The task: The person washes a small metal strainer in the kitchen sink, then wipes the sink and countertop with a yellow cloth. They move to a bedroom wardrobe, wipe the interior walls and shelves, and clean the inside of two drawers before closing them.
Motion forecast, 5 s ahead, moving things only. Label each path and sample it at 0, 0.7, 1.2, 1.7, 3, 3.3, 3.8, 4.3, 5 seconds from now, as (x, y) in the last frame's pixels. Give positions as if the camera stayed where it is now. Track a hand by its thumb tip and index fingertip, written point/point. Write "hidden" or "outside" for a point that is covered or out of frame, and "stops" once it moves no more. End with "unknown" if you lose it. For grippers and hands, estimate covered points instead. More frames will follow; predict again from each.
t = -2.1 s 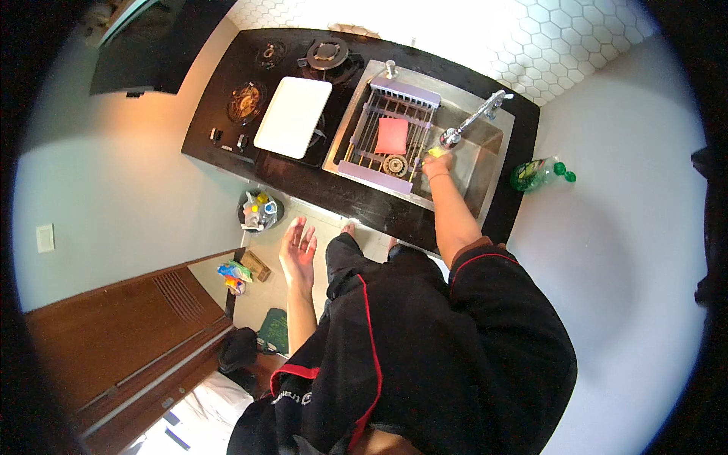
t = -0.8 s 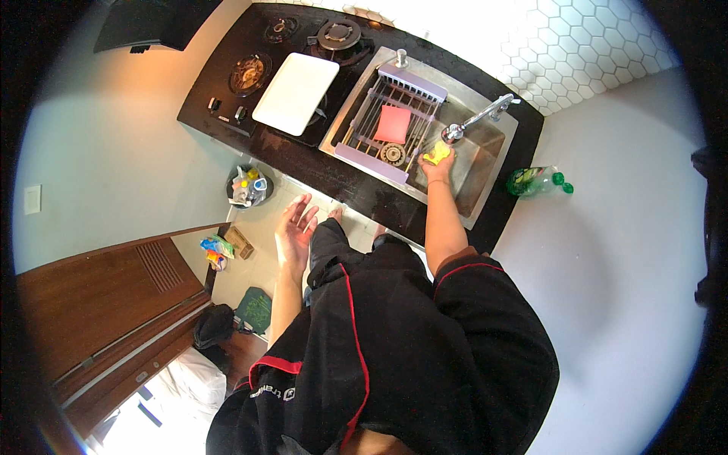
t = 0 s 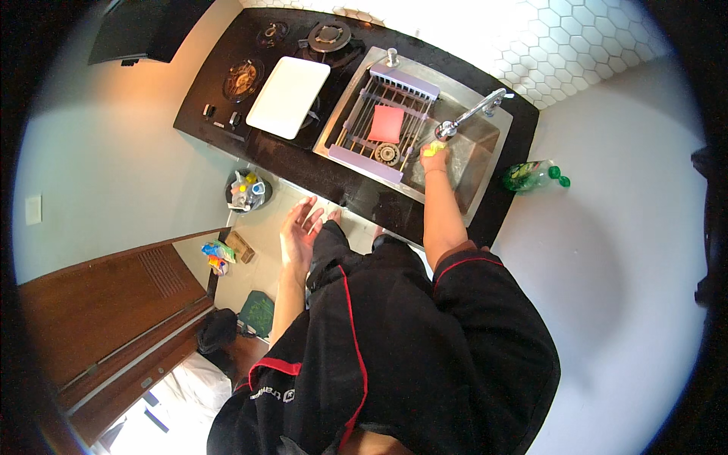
yellow cloth: (433, 149) (424, 147) (417, 164) (430, 164) hidden (439, 163) (436, 161) hidden hidden
left hand: (297, 207)/(307, 198) (369, 176)/(379, 171) (511, 118)/(510, 102) (502, 107)/(499, 98) (437, 150)/(438, 146) (434, 166)/(430, 159) (434, 167)/(429, 155) (431, 167)/(426, 163) (443, 155)/(448, 143)
right hand: (443, 140)/(436, 134) (438, 142)/(431, 134) (428, 155)/(421, 153) (432, 152)/(429, 154) (440, 160)/(445, 150) (437, 170)/(444, 162) (439, 164)/(439, 155) (437, 158)/(438, 160) (437, 163)/(433, 148)

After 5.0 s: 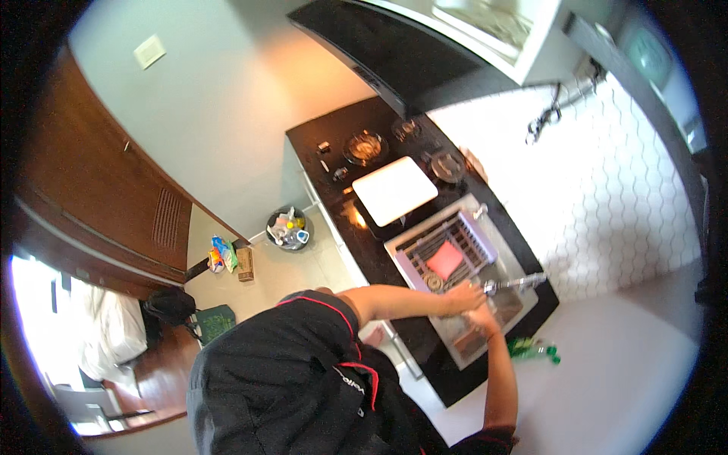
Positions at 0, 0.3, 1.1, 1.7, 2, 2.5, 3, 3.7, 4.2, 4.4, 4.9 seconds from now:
yellow cloth: hidden hidden (482, 299) (491, 298) (487, 293) (488, 287) (526, 279) (485, 289) (467, 315) (445, 290) (434, 224)
left hand: (470, 306)/(479, 299) (470, 304)/(470, 301) (476, 310)/(483, 299) (499, 291)/(505, 287) (496, 278)/(500, 268) (491, 266)/(489, 279) (542, 246)/(529, 258) (489, 276)/(486, 273) (469, 290)/(469, 298) (426, 268)/(431, 269) (288, 281)/(302, 283)
right hand: (461, 310)/(464, 297) (475, 304)/(476, 303) (477, 305)/(486, 297) (473, 310)/(487, 309) (484, 316)/(481, 311) (499, 293)/(497, 283) (536, 284)/(531, 272) (485, 292)/(491, 291) (466, 305)/(465, 302) (454, 283)/(454, 279) (421, 230)/(434, 218)

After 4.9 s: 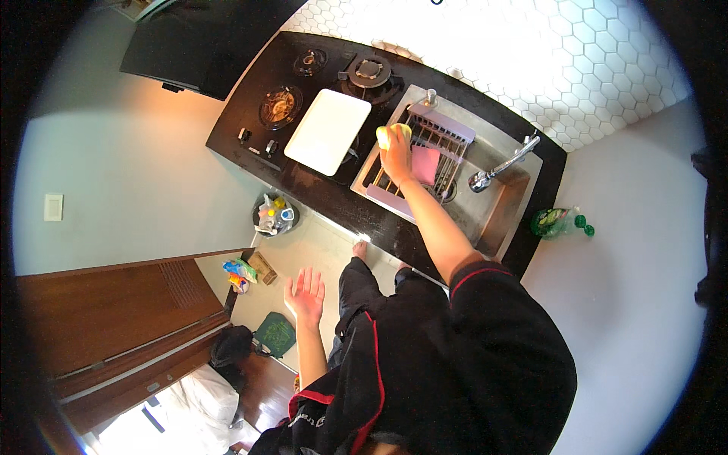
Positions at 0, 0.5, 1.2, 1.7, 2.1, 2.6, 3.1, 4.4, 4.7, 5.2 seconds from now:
yellow cloth: (391, 135) (395, 106) (394, 108) (378, 144) (341, 173) (356, 161) (336, 190) (445, 244) (458, 324) (486, 287)
white rectangular tray: (328, 131) (328, 131) (328, 131) (328, 131) (328, 131) (328, 131) (328, 131) (313, 124) (329, 163) (353, 169)
left hand: (288, 276)/(302, 268) (295, 283)/(308, 275) (292, 294)/(303, 287) (299, 295)/(310, 288) (294, 294)/(303, 285) (281, 291)/(290, 282) (261, 228)/(274, 219) (291, 161)/(294, 156) (293, 188)/(299, 184) (318, 193)/(325, 191)
right hand: (382, 149)/(387, 129) (387, 117)/(392, 99) (378, 119)/(377, 107) (369, 156)/(367, 151) (342, 185)/(335, 180) (360, 178)/(351, 165) (340, 203)/(340, 188) (431, 257)/(435, 240) (470, 313)/(483, 309) (469, 293)/(484, 283)

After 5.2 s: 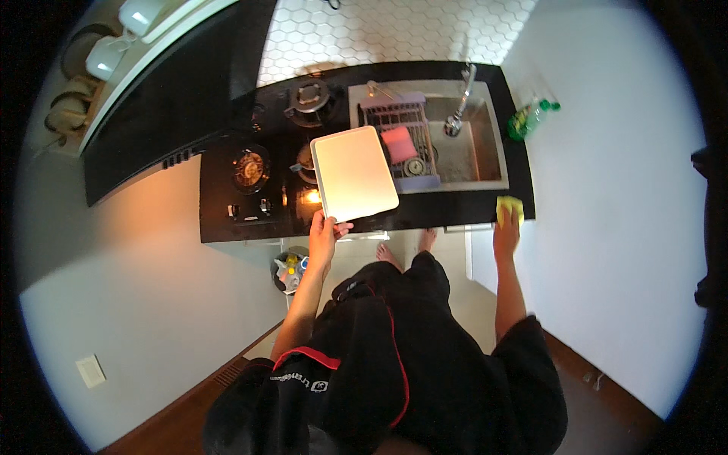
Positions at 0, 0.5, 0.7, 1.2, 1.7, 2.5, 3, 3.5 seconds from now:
yellow cloth: (510, 209) (484, 289) (488, 287) (490, 216) (362, 217) (383, 236) (315, 291) (300, 382)
white rectangular tray: (354, 173) (317, 157) (316, 159) (321, 164) stops
left hand: (331, 216)/(335, 212) (297, 188)/(303, 185) (298, 190)/(303, 188) (293, 204)/(301, 207) (350, 274)/(356, 262) (406, 255)/(402, 253) (305, 325)/(290, 327) (297, 414)/(292, 415)
right hand: (500, 223)/(506, 207) (489, 280)/(491, 276) (494, 279)/(496, 273) (501, 217)/(504, 212) (380, 202)/(373, 200) (390, 226)/(379, 234) (333, 245)/(319, 251) (298, 364)/(304, 361)

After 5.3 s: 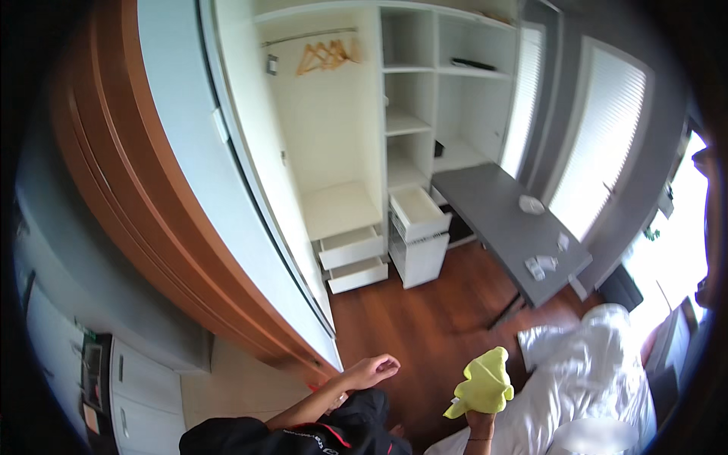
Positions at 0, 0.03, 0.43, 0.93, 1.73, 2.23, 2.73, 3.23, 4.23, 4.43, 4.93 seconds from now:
yellow cloth: (482, 384) (484, 373) (450, 268) (438, 157) outside (253, 5) outside (268, 15) (382, 7) (377, 5) (438, 9)
left hand: (395, 378)/(395, 374) (393, 367)/(393, 364) (361, 272)/(363, 271) (352, 204)/(353, 203) (319, 164)/(316, 160) (304, 168)/(306, 168) (314, 160)/(320, 158) (327, 156)/(335, 154) (341, 162)/(348, 160) (345, 161)/(352, 160) (357, 146)/(360, 144)
right hand: (489, 393)/(481, 381) (492, 375)/(483, 364) (457, 274)/(444, 271) (429, 157)/(417, 157) outside outside outside (260, 15)/(265, 9) (384, 9)/(381, 2) (368, 13)/(366, 5) (440, 8)/(443, 4)

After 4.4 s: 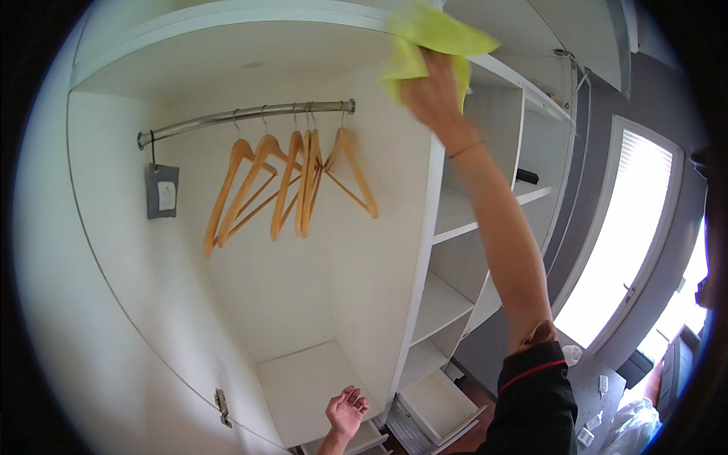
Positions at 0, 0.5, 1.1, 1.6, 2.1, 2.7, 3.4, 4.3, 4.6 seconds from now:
yellow cloth: (432, 51) (534, 90) (549, 172) (484, 315) (483, 365) (502, 391) (482, 391) (344, 424) (349, 431)
bunch of wooden hangers: (287, 184) (287, 184) (287, 184) (297, 174) (308, 175) (359, 176) (356, 169) hidden hidden
left hand: (340, 395)/(351, 389) (364, 379)/(363, 363) (422, 350)/(389, 328) (292, 114)/(262, 106) (296, 112)/(286, 117) (351, 113)/(332, 113) (177, 130)/(160, 124) (334, 417)/(323, 406) (332, 433)/(330, 433)
right hand: (403, 69)/(403, 46) (544, 90)/(540, 80) (536, 149)/(547, 132) (488, 311)/(478, 286) (482, 358)/(491, 343) (499, 385)/(512, 373) (484, 383)/(491, 372) (351, 422)/(346, 414) (362, 429)/(356, 428)

